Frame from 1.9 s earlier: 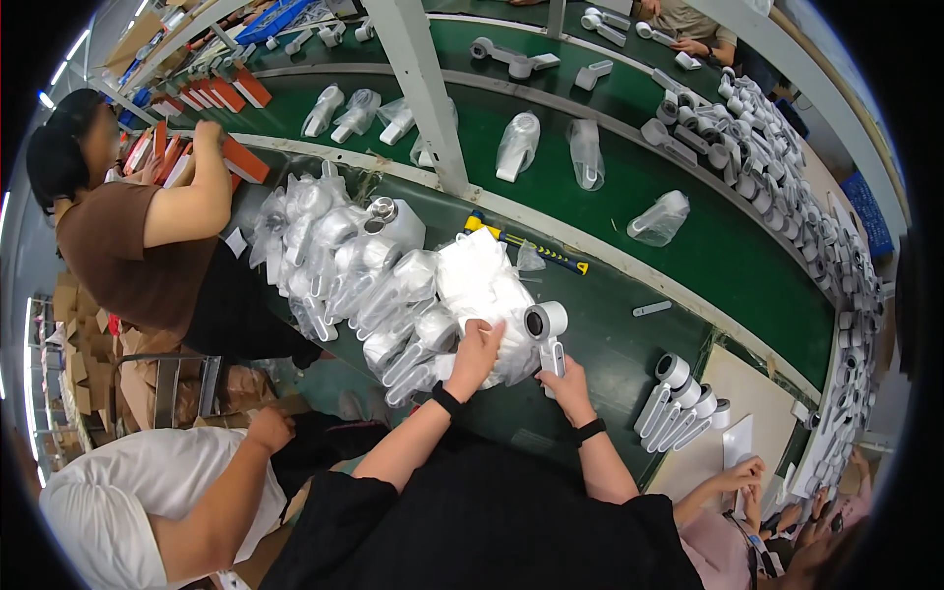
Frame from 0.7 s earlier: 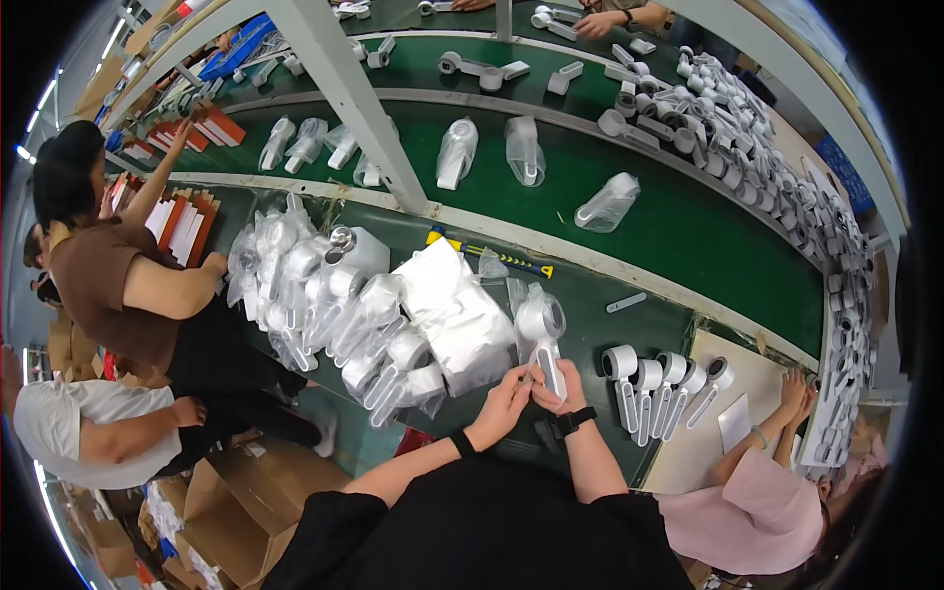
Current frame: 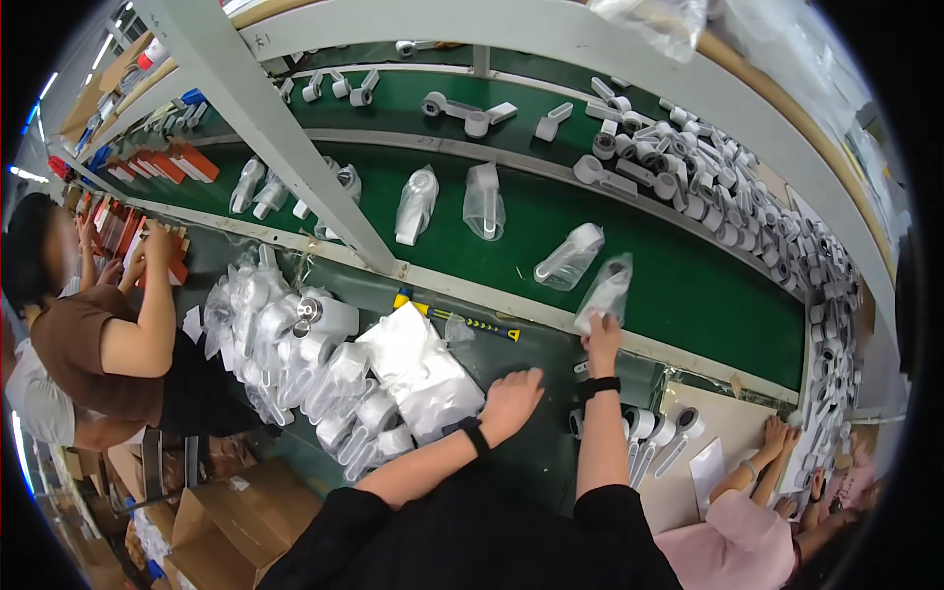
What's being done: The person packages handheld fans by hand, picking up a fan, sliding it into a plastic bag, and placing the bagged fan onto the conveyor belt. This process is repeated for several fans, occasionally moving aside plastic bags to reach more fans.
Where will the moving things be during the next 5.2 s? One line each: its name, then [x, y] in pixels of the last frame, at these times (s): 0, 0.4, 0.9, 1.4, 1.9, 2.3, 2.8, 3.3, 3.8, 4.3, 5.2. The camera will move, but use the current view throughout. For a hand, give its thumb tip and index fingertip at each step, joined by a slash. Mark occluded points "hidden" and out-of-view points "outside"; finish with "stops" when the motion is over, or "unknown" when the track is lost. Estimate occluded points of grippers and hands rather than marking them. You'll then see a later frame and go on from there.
white handheld fan: [605, 292] [448, 309] stops
clear plastic bag: [605, 289] [454, 306] stops
white handheld fan: [583, 436] [585, 424] [533, 451] [441, 454] [444, 451] [443, 441] [424, 468] [422, 442] [434, 429] [526, 324] [535, 313]
clear plastic bag: hidden [442, 397] [444, 407] [437, 402] [435, 416] [436, 415] [432, 411] [421, 408] [445, 399] [535, 313] [540, 312]
white handheld fan: [593, 460] [593, 460] [593, 460] [593, 460] [593, 460] [593, 460] [593, 460] [593, 460] [593, 460] [593, 460] [558, 432]
left hand: [538, 392]/[532, 378] [449, 435]/[443, 422] [435, 417]/[430, 417] [435, 408]/[433, 397] [437, 417]/[433, 414] [441, 412]/[432, 413] [438, 399]/[434, 395] [438, 420]/[447, 408] [486, 411]/[487, 404] [515, 404]/[502, 388] [437, 436]/[434, 429]
right hand: [588, 313]/[589, 314] [588, 429]/[604, 429] [538, 446]/[545, 440] [466, 431]/[456, 420] [470, 423]/[454, 411] [471, 417]/[458, 409] [467, 445]/[471, 433] [450, 411]/[453, 414] [485, 415]/[492, 374] [554, 317]/[562, 317] [566, 428]/[582, 416]

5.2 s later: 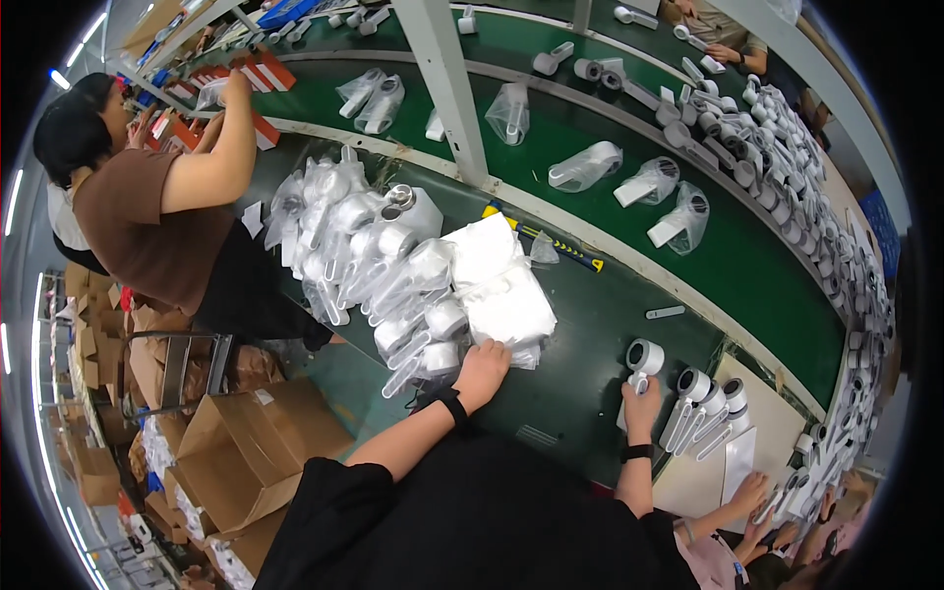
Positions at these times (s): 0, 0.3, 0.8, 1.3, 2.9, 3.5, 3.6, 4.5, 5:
white handheld fan: [642, 369] [558, 364] [546, 352] [540, 340] [534, 359] [571, 315] [573, 318] [655, 214] [655, 214]
clear plastic bag: [509, 327] [516, 332] [508, 336] [509, 334] [515, 344] [571, 300] [572, 305] [656, 208] [656, 208]
bagged white fan: [432, 327] [432, 327] [432, 327] [432, 327] [432, 327] [432, 327] [432, 327] [413, 274] [418, 277]
bagged white fan: [426, 364] [426, 364] [426, 364] [426, 364] [426, 364] [426, 364] [426, 364] [429, 360] [446, 392]
left hand: [502, 367]/[502, 358] [504, 340]/[502, 337] [499, 334]/[499, 335] [504, 337]/[503, 339] [509, 337]/[507, 334] [568, 360]/[567, 355] [584, 371]/[583, 363] [422, 315]/[427, 298] [417, 327]/[416, 313]
right hand: [627, 386]/[644, 377] [550, 374]/[548, 360] [536, 364]/[533, 351] [530, 353]/[522, 339] [526, 343]/[529, 356] [567, 335]/[564, 329] [584, 331]/[583, 327] [416, 391]/[412, 378] [428, 413]/[424, 402]

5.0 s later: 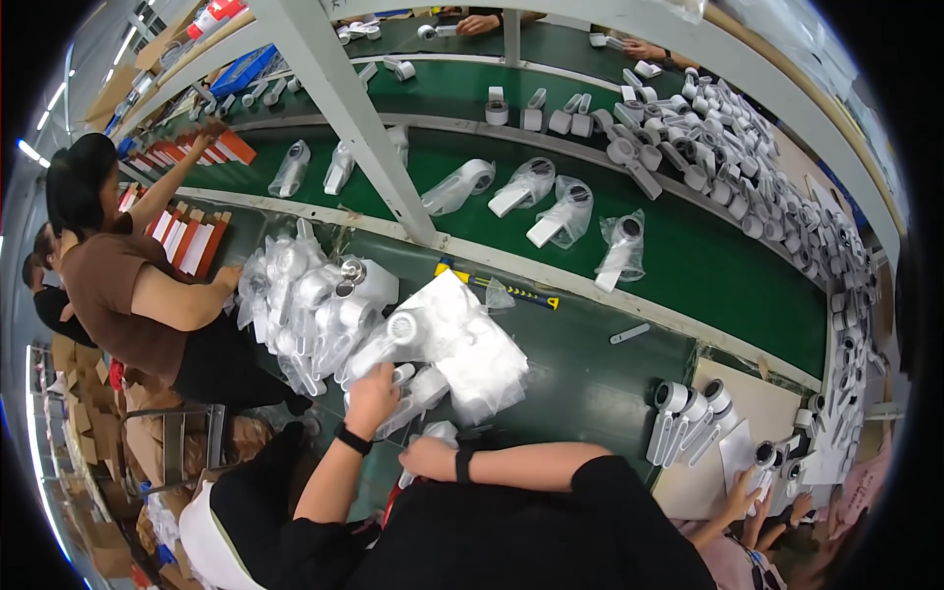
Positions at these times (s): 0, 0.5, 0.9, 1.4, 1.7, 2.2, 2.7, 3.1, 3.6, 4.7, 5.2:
bagged white fan: [386, 342] [383, 365] [426, 352] [676, 243] [636, 232] stops
bagged white fan: [431, 445] [481, 428] [631, 321] [729, 284] [707, 269] stops
white handheld fan: [665, 413] [665, 413] [665, 413] [665, 413] [665, 413] [621, 414] [537, 413] [538, 410] [525, 414] [519, 398] [533, 393]
left hand: [394, 388]/[391, 375] [371, 403]/[359, 385] [422, 387]/[419, 363] [662, 284]/[670, 278] [621, 295]/[627, 277] [489, 415]/[468, 389] [492, 404]/[493, 400] [489, 404]/[475, 385] [498, 406]/[481, 408] [487, 400]/[476, 379] [481, 388]/[482, 390]
right hand: [417, 467]/[412, 457] [478, 449]/[476, 446] [632, 329]/[621, 323] [713, 300]/[708, 281] [688, 362]/[693, 359] [619, 427]/[634, 397] [538, 403]/[525, 395] [539, 401]/[524, 389] [525, 410]/[514, 411] [514, 402]/[507, 397] [528, 401]/[527, 385]

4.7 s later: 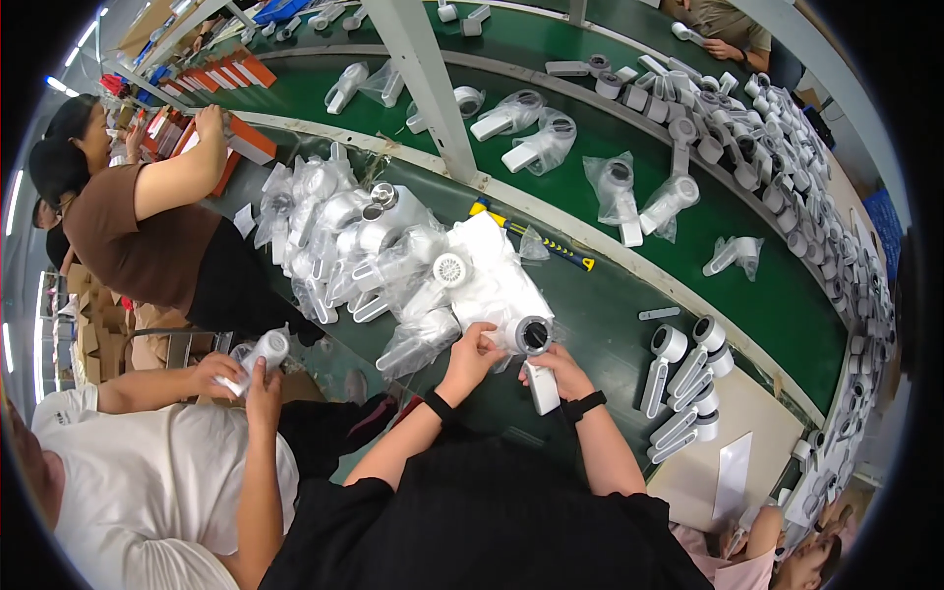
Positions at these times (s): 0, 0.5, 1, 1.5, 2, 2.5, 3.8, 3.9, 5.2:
white handheld fan: [535, 355] [549, 353] [505, 352] [557, 325] [738, 262] [742, 228] stops
clear plastic bag: [510, 333] [513, 335] [496, 332] [543, 312] [736, 261] [743, 231] stops
white handheld fan: [664, 361] [664, 361] [664, 361] [664, 361] [664, 361] [664, 357] [531, 364] [522, 363] [495, 352]
clear plastic bag: hidden hidden hidden hidden hidden [508, 322] [513, 349] [508, 345] [491, 333]
left hand: [500, 354]/[492, 331] [496, 340]/[497, 343] [477, 337]/[476, 338] [561, 364]/[562, 356] [616, 345]/[606, 325] [501, 354]/[497, 347] [496, 350]/[487, 351] [495, 349]/[487, 350] [488, 337]/[486, 333]
right hand: [528, 361]/[521, 354] [543, 363]/[544, 345] [507, 360]/[506, 324] [565, 367]/[548, 346] [709, 292]/[729, 286] [667, 355]/[681, 359] [521, 381]/[519, 365] [515, 378]/[512, 364] [495, 366]/[507, 362]

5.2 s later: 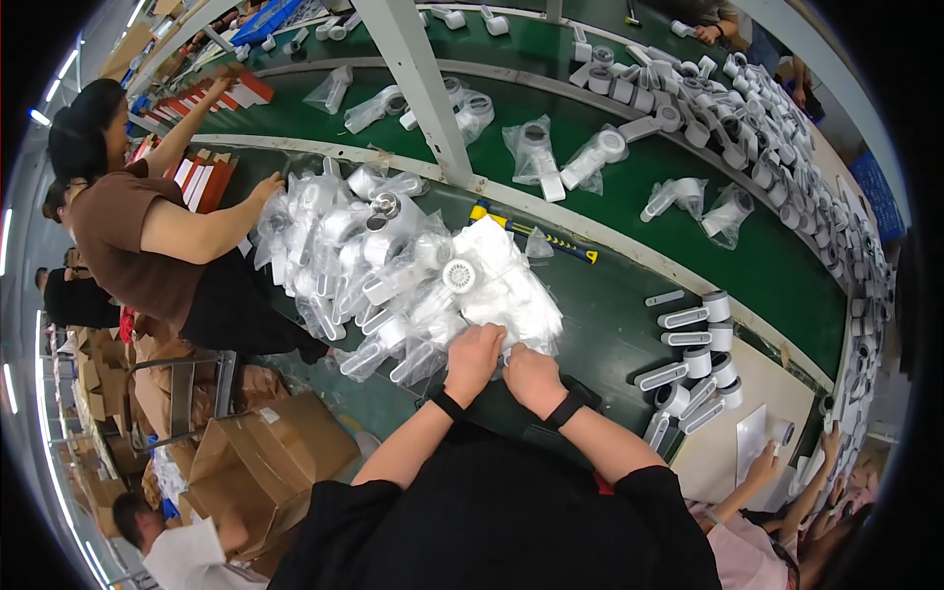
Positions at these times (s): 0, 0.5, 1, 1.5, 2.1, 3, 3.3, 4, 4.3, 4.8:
white handheld fan: [510, 354] [568, 326] [624, 324] [658, 308] [721, 260] [725, 224] stops
clear plastic bag: [504, 336] [554, 310] [612, 304] [648, 297] [720, 256] [728, 223] stops
white handheld fan: [681, 369] [681, 369] [681, 369] [681, 369] [680, 362] [678, 352] [640, 330] [549, 343] [540, 353] [553, 351]
left hand: [500, 340]/[498, 336] [532, 355]/[530, 356] [577, 321]/[574, 320] [601, 331]/[594, 322] [657, 325]/[653, 318] [514, 352]/[508, 348] [512, 352]/[506, 341] [504, 344]/[503, 328] [512, 349]/[505, 348] [512, 348]/[506, 349]
right hand: [508, 367]/[519, 361] [567, 352]/[544, 353] [585, 366]/[582, 345] [603, 366]/[601, 347] [682, 284]/[681, 286] [645, 352]/[660, 353] [622, 360]/[635, 341] [540, 362]/[529, 341] [538, 378]/[526, 356] [550, 373]/[541, 356]

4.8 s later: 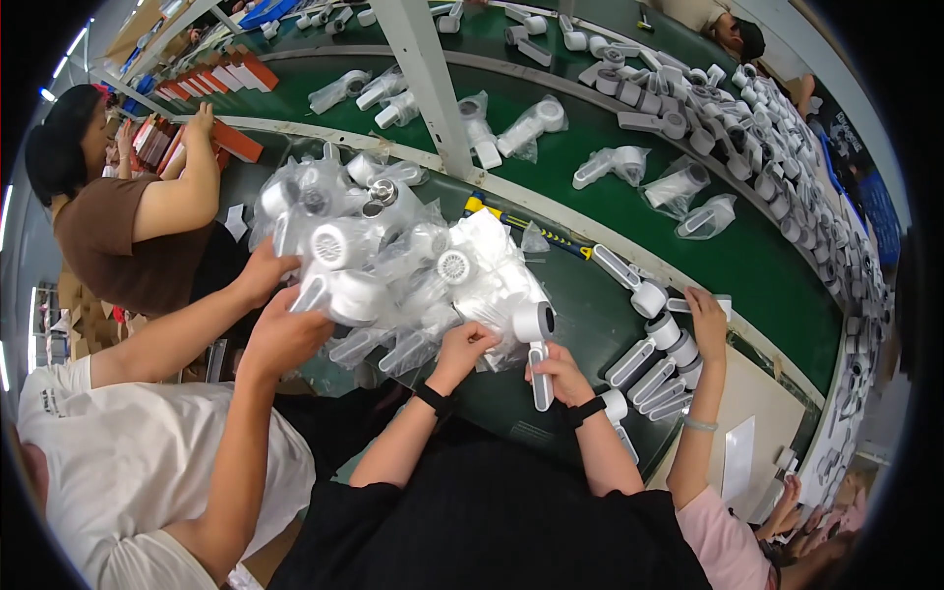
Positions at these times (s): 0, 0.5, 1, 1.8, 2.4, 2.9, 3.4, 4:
white handheld fan: [535, 344] [537, 354] [527, 358] [572, 328] [556, 333] [610, 304] [609, 267] [663, 228]
clear plastic bag: [504, 342] [508, 340] [503, 339] [525, 323] [541, 328] [603, 285] [603, 260] [661, 226]
left hand: [497, 340]/[491, 341] [496, 325]/[496, 328] [492, 333]/[488, 330] [550, 357]/[546, 353] [528, 330]/[524, 322] [583, 340]/[580, 341] [623, 316]/[635, 306] [655, 272]/[651, 266]
right hand: [534, 368]/[526, 351] [535, 382]/[536, 339] [513, 366]/[506, 333] [587, 337]/[569, 356] [547, 369]/[576, 326] [624, 335]/[599, 351] [604, 322]/[613, 287] [686, 262]/[678, 264]

